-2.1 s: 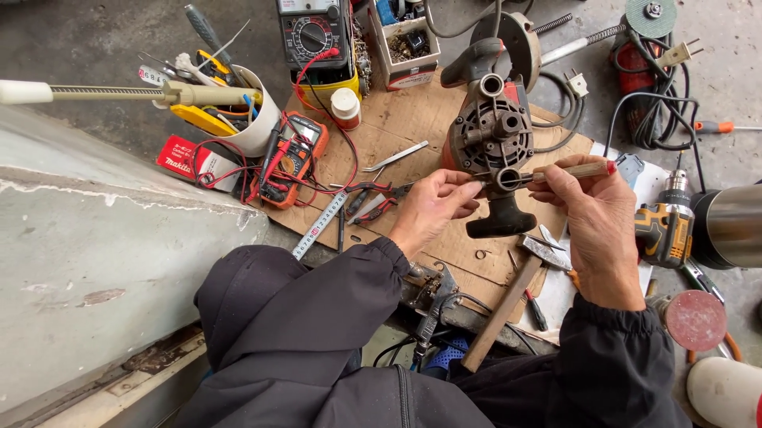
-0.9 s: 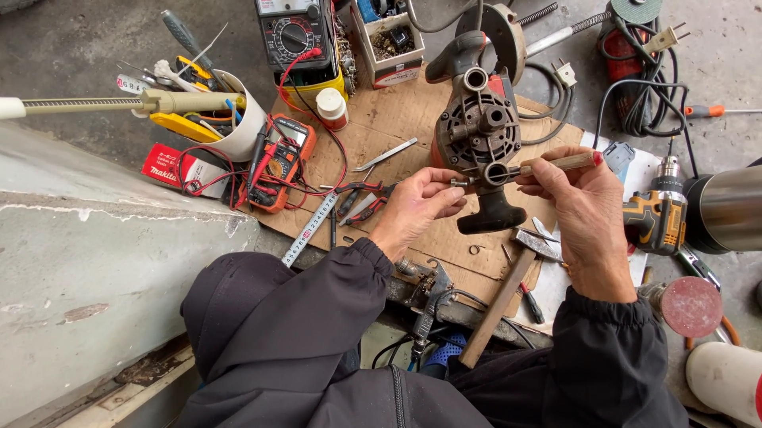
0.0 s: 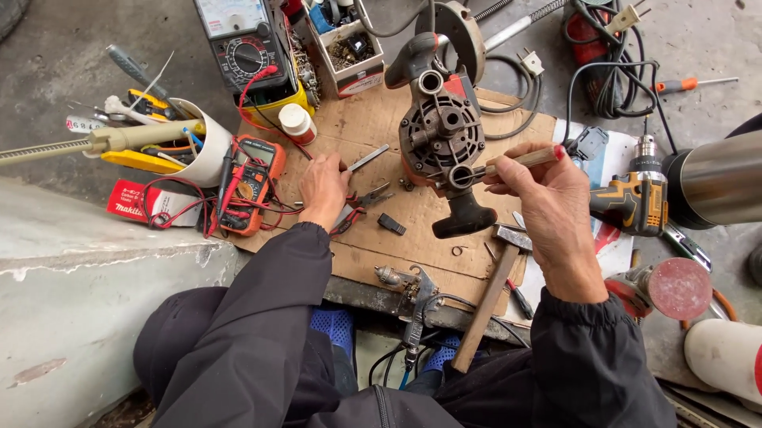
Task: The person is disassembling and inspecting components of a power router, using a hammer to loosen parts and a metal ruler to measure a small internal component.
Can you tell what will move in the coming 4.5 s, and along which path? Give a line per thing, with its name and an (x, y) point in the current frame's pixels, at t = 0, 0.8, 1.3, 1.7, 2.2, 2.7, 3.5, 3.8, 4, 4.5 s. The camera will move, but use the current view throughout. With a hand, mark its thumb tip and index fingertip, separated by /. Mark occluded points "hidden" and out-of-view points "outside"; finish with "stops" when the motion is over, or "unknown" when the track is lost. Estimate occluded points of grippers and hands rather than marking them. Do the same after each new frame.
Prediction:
screwdriver with dark and red handle: (519, 162) (358, 126) stops
metal tweezers: (364, 159) (312, 146) (488, 269) (530, 184) (515, 157) (487, 150) (506, 142) (504, 141) (499, 146) (500, 148)
left hand: (350, 174)/(342, 172) (303, 166)/(301, 168) (441, 257)/(439, 248) (421, 202)/(409, 170) (427, 202)/(409, 163) (429, 204)/(406, 164) (432, 205)/(408, 167) (427, 192)/(406, 160) (427, 187)/(402, 162) (427, 183)/(404, 161)
right hand: (498, 160)/(508, 154) (537, 192)/(518, 191) (505, 236)/(502, 220) (531, 163)/(536, 169) (499, 148)/(504, 157) (477, 143)/(482, 151) (487, 135)/(486, 143) (490, 134)/(487, 142) (484, 137)/(486, 145) (490, 139)/(491, 148)

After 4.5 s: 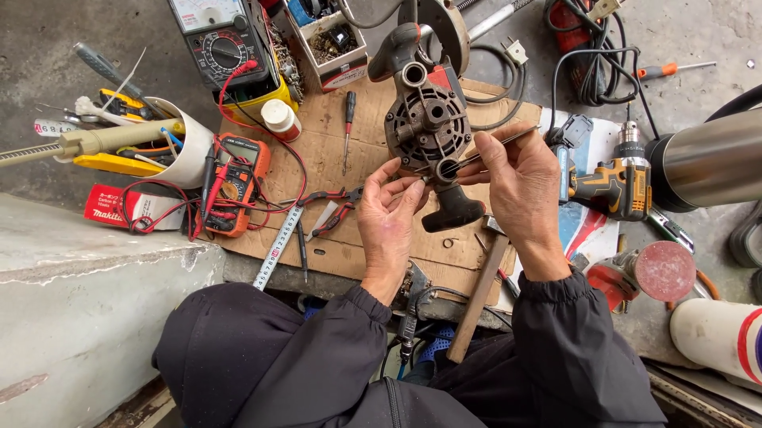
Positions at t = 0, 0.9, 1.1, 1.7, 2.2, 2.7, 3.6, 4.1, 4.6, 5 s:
metal tweezers: (495, 146) (498, 154) (531, 162) hidden outside outside outside outside outside outside
small silver cylindrical part: hidden (421, 183) (416, 187) (385, 287) (369, 384) (346, 378) (352, 339) (343, 339) (343, 348) (347, 350)
left hand: (421, 182)/(396, 160) (414, 183)/(387, 170) (408, 189)/(381, 176) (375, 297)/(341, 269) (353, 416)/(354, 381) (336, 396)/(339, 370) (342, 364)/(345, 343) (331, 349)/(344, 326) (333, 354)/(347, 332) (343, 371)/(345, 351)
right hand: (483, 135)/(485, 145) (488, 130)/(488, 143) (522, 123)/(516, 135) (400, 287)/(396, 272) (395, 382)/(391, 360) (365, 386)/(359, 361) (368, 340)/(366, 327) (358, 353)/(356, 339) (354, 364)/(354, 346) (365, 350)/(360, 337)

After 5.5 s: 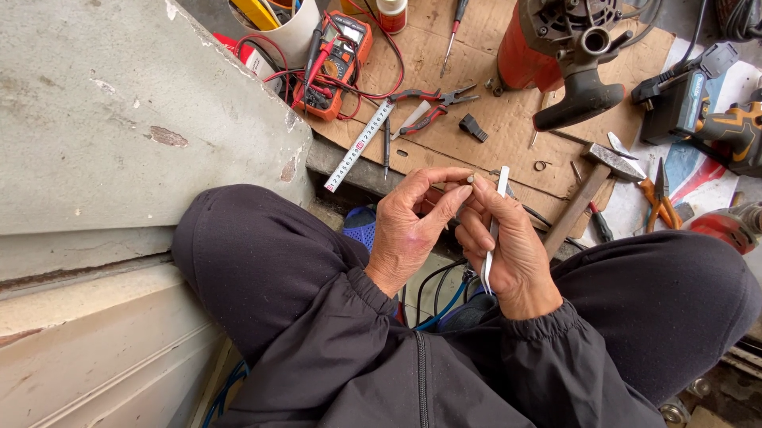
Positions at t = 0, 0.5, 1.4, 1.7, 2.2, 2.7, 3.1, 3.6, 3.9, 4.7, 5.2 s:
metal tweezers: (495, 222) (495, 223) (499, 215) (500, 216) (500, 220) (499, 138) (512, 128) stops
small silver cylindrical part: (470, 180) (467, 177) (467, 175) (466, 177) (452, 162) (454, 158) (311, 84) (353, 88) (405, 114) (435, 137) (440, 143)
numbered metal ruler strip: (360, 145) (360, 145) (360, 145) (360, 145) (360, 145) (360, 145) (371, 132) (407, 159) (501, 138) (516, 175) (495, 187)
left hand: (469, 192)/(466, 173) (461, 187)/(461, 176) (462, 187)/(462, 176) (462, 189)/(460, 178) (446, 166)/(443, 163) (448, 157)/(444, 155) (307, 101)/(319, 87) (339, 97)/(358, 73) (395, 123)/(407, 101) (427, 150)/(433, 125) (439, 160)/(438, 135)
right hand: (484, 188)/(472, 185) (481, 184)/(470, 181) (483, 183)/(478, 186) (483, 184)/(478, 186) (502, 175)/(503, 174) (498, 153)/(493, 151) (390, 181)/(387, 187) (413, 178)/(409, 177) (509, 171)/(492, 178) (510, 204)/(493, 181) (496, 201)/(476, 199)

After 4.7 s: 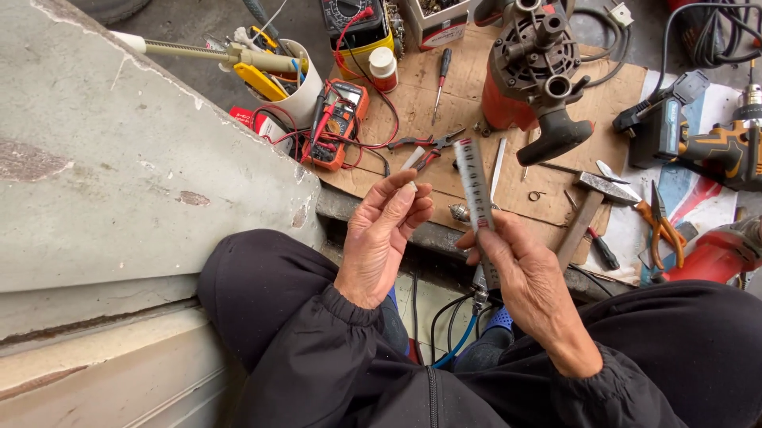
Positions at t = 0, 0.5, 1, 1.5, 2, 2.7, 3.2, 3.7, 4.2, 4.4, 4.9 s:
small silver cylindrical part: (413, 185) (419, 190) (429, 197) (413, 189) (407, 187) (412, 187) (422, 192) (457, 220) (455, 217) stops
numbered metal ruler strip: (481, 214) (465, 223) (469, 224) (464, 234) (463, 236) (465, 229) (521, 200) (586, 224) (557, 226) (552, 227) (548, 224)
left hand: (406, 197)/(412, 175) (419, 204)/(417, 182) (431, 213)/(424, 186) (414, 202)/(411, 184) (399, 195)/(403, 183) (408, 197)/(410, 179) (416, 204)/(417, 193) (457, 234)/(449, 208) (451, 230)/(443, 211) stops
right hand: (485, 238)/(469, 218) (473, 236)/(459, 235) (481, 237)/(465, 238) (472, 243)/(461, 256) (472, 242)/(461, 256) (475, 237)/(462, 244) (515, 206)/(512, 201) (559, 213)/(571, 207) (537, 221)/(532, 214) stops

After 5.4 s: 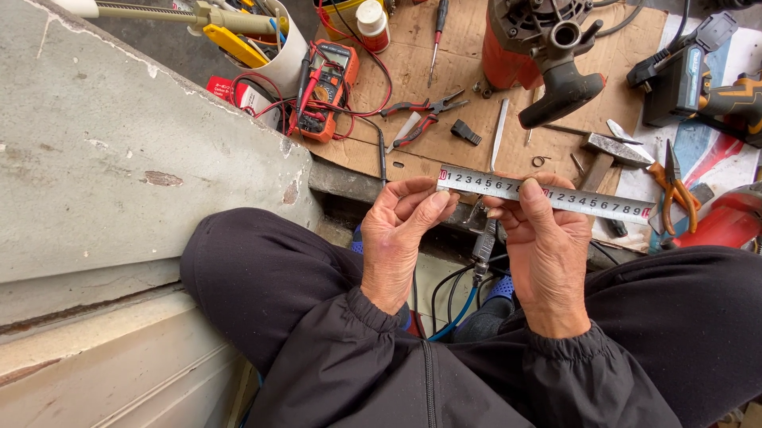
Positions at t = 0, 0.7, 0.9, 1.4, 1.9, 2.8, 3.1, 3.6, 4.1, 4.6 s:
numbered metal ruler strip: (544, 194) (543, 193) (543, 194) (543, 193) (542, 194) (543, 193) (562, 194) (569, 193) (569, 191) (577, 186)
left hand: (439, 205)/(430, 183) (438, 204)/(429, 182) (438, 204)/(429, 182) (438, 204)/(429, 182) (438, 204)/(429, 182) (439, 203)/(430, 181) (439, 204)/(432, 180) (436, 199)/(440, 179) (439, 199)/(440, 181) (427, 194)/(438, 180)
right hand: (530, 191)/(532, 181) (528, 191)/(532, 182) (529, 191)/(531, 182) (528, 191)/(530, 181) (527, 191)/(530, 183) (529, 189)/(531, 181) (549, 185)/(555, 174) (554, 183)/(557, 167) (560, 182)/(552, 166) (557, 182)/(553, 161)

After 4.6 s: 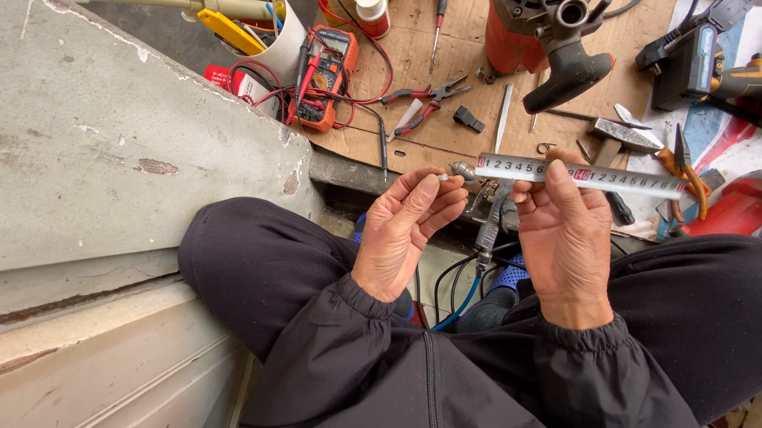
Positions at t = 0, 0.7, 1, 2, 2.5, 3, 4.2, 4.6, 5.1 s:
small silver cylindrical part: (442, 177) (445, 183) (452, 184) (455, 186) (457, 186) (458, 186) (452, 182) (453, 182) (451, 176)
numbered metal ruler strip: (580, 176) (586, 174) (582, 175) (549, 195) (548, 195) (549, 195) (564, 208) (562, 207) (548, 208)
left hand: (426, 187)/(438, 172) (431, 192)/(442, 178) (439, 194)/(445, 179) (451, 204)/(453, 176) (455, 204)/(457, 172) (455, 205)/(446, 154) (454, 198)/(453, 170) (454, 198)/(450, 174) (451, 192)/(452, 164)
right hand: (559, 172)/(555, 150) (559, 182)/(554, 166) (547, 187)/(547, 169) (504, 207)/(500, 185) (503, 208)/(498, 187) (504, 207)/(499, 187) (525, 195)/(523, 176) (529, 195)/(524, 176) (516, 197)/(512, 174)

